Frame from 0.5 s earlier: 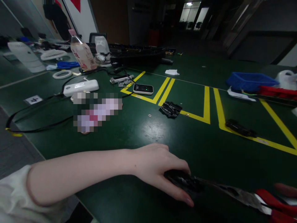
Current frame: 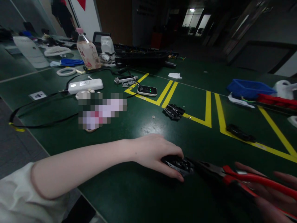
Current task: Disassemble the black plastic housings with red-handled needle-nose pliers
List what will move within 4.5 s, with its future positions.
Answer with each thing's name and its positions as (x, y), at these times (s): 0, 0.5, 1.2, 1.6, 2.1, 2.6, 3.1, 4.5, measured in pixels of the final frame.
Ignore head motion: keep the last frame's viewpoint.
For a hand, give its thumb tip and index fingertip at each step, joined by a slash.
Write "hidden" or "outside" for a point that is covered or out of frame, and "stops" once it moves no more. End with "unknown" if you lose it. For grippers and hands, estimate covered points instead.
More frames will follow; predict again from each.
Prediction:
red-handled needle-nose pliers: hidden (217, 174) (213, 169) (217, 160) (236, 167) (232, 179) (256, 184) (267, 180)
black plastic housing: (178, 165) (178, 161) (178, 167) (177, 158) (175, 158) (175, 159) (180, 167) (196, 173)
left hand: (184, 183)/(180, 164) (184, 179)/(191, 158) (184, 188)/(192, 174) (184, 175)/(198, 148) (182, 170)/(186, 155) (177, 168)/(181, 155) (183, 180)/(198, 160) (285, 202)/(250, 199)

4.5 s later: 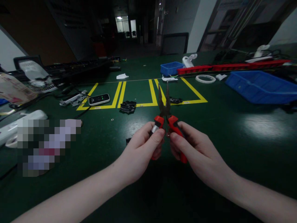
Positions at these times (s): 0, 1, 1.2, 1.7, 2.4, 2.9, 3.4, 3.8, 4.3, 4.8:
red-handled needle-nose pliers: (166, 121) (169, 130) (170, 128) (181, 122) (171, 138) (170, 141) (172, 141) (170, 144) (172, 142) (171, 142)
black plastic housing: (132, 142) (132, 142) (132, 142) (136, 144) (133, 151) stops
left hand: (170, 127)/(164, 137) (163, 135)/(170, 140) (150, 136)/(152, 119) (142, 151)/(142, 131) (143, 158)/(139, 146) (143, 158)/(139, 144) (144, 159)/(141, 147) (142, 165)/(140, 155) (145, 162)/(142, 149) (145, 160)/(141, 150)
right hand: (168, 132)/(168, 139) (162, 138)/(148, 131) (167, 136)/(151, 134) (169, 135)/(164, 127) (171, 147)/(168, 129) (169, 151)/(165, 134) (177, 144)/(168, 134) (175, 145)/(164, 136) (177, 142)/(167, 133) (177, 141)/(166, 133)

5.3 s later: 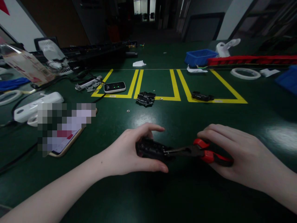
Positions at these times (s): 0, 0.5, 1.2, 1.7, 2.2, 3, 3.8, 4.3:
red-handled needle-nose pliers: (203, 151) (202, 152) (193, 163) (195, 160) (206, 143) (198, 148) (196, 148) (198, 150)
black plastic housing: (153, 149) (162, 145) (157, 163) (156, 161) (157, 149) (155, 152) (154, 151) (154, 150)
left hand: (168, 170)/(165, 134) (171, 171)/(167, 127) (168, 193)/(171, 149) (165, 193)/(174, 142) (167, 168)/(167, 135) (167, 167)/(170, 147) (166, 166)/(169, 148) (169, 164)/(171, 140)
right hand: (210, 152)/(197, 139) (209, 152)/(196, 139) (203, 160)/(186, 148) (208, 157)/(189, 146) (218, 143)/(204, 133) (208, 151)/(195, 138) (206, 151)/(193, 137) (199, 156)/(192, 150)

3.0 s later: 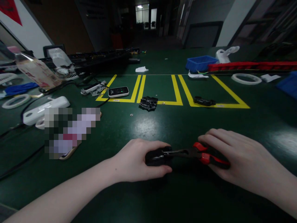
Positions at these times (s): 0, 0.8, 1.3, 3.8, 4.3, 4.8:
left hand: (171, 171)/(173, 152) (169, 170)/(172, 153) (173, 168)/(174, 144) (173, 176)/(175, 155) (173, 173)/(175, 151) (172, 169)/(174, 151)
right hand: (211, 156)/(197, 142) (209, 156)/(196, 142) (202, 161)/(195, 155) unknown

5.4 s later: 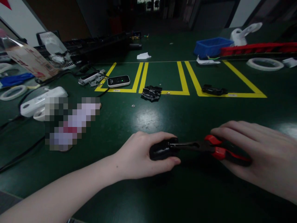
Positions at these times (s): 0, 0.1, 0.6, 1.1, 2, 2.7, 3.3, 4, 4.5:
red-handled needle-nose pliers: (214, 147) (214, 147) (213, 148) (210, 146) (214, 149) (205, 153) (203, 158) (207, 157) (207, 156)
black plastic housing: (163, 149) (163, 149) (163, 149) (162, 142) (164, 139) (165, 145) (165, 152) stops
left hand: (181, 163)/(180, 140) (179, 164)/(179, 141) (179, 162)/(178, 139) (180, 154)/(177, 131) (177, 139)/(178, 134) (187, 174)/(172, 129) (186, 184)/(175, 137) (189, 185)/(176, 138) (189, 185)/(177, 137)
right hand: (220, 149)/(210, 135) (222, 149)/(211, 135) (222, 148)/(209, 136) (216, 150)/(207, 135) (218, 153)/(208, 136) (212, 158)/(199, 141) (212, 159)/(200, 144) stops

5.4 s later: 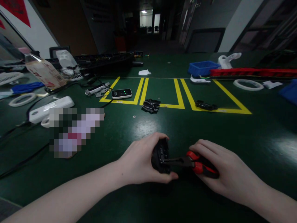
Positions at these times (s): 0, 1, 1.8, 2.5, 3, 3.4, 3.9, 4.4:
red-handled needle-nose pliers: (194, 162) (191, 158) (191, 151) (184, 146) (185, 146) (185, 147) (185, 142) (190, 138)
black plastic housing: (161, 155) (159, 152) (159, 149) (157, 145) (157, 144) (157, 145) (154, 142) (153, 139)
left hand: (178, 178)/(169, 141) (179, 175)/(169, 134) (180, 173)/(169, 132) (177, 163)/(164, 139) (176, 162)/(164, 129) (174, 161)/(165, 124) (169, 155)/(160, 121) (167, 150)/(160, 133)
right hand: (198, 164)/(188, 153) (192, 164)/(186, 149) (190, 156)/(184, 145) (183, 146)/(181, 143) (182, 147)/(182, 147) (183, 146)/(183, 144) (185, 143)/(184, 142) (188, 141)/(188, 139)

